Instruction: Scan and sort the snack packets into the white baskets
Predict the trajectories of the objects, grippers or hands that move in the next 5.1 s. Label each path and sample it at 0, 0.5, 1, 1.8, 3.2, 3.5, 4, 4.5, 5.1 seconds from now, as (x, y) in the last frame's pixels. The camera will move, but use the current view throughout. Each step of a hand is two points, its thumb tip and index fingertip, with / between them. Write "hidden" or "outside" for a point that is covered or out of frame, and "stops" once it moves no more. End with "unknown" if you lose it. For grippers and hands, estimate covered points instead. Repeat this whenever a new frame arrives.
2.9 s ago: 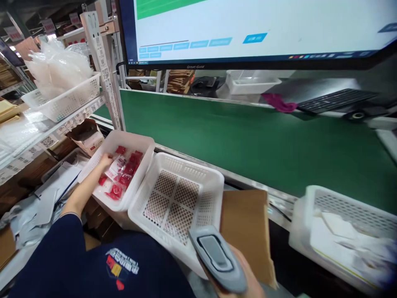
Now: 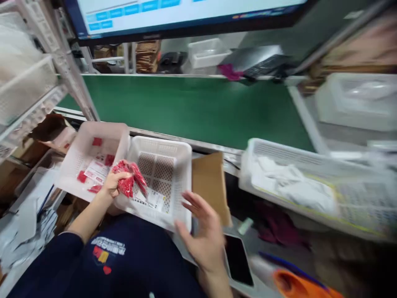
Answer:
bunch of red snack packets: (128, 178) (139, 188) (136, 187) (132, 187) (158, 179) stops
small red snack packet: (109, 160) (109, 160) (109, 160) (109, 160) (109, 160) (109, 163) (124, 184) stops
flat red snack packet: (95, 189) (95, 189) (95, 189) (95, 189) (95, 189) (95, 189) (95, 189) (101, 192) (99, 169)
left hand: (130, 174)/(124, 166) (142, 186)/(136, 175) unknown
right hand: (177, 217)/(193, 196) (157, 189)/(153, 183) (173, 182)/(176, 170) (167, 178)/(163, 175) (159, 183)/(160, 174) (167, 191)/(182, 175) (171, 219)/(175, 209) (171, 216)/(170, 210) (163, 221)/(163, 215)

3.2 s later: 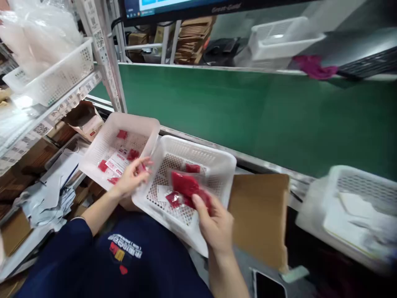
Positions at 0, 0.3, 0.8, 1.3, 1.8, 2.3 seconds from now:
small red snack packet: (133, 155) (133, 158) (151, 185) stops
flat red snack packet: (114, 180) (114, 180) (114, 180) (120, 184) (122, 162) (182, 214)
left hand: (149, 171)/(149, 156) (135, 160)/(134, 153) (159, 169)/(152, 131) (116, 204)/(124, 188) (128, 169)/(133, 161) (121, 180)/(124, 176)
right hand: (192, 192)/(192, 182) (198, 203)/(220, 188) (194, 233)/(200, 224) (195, 231)/(195, 223) (184, 232)/(184, 226) (187, 233)/(186, 225)

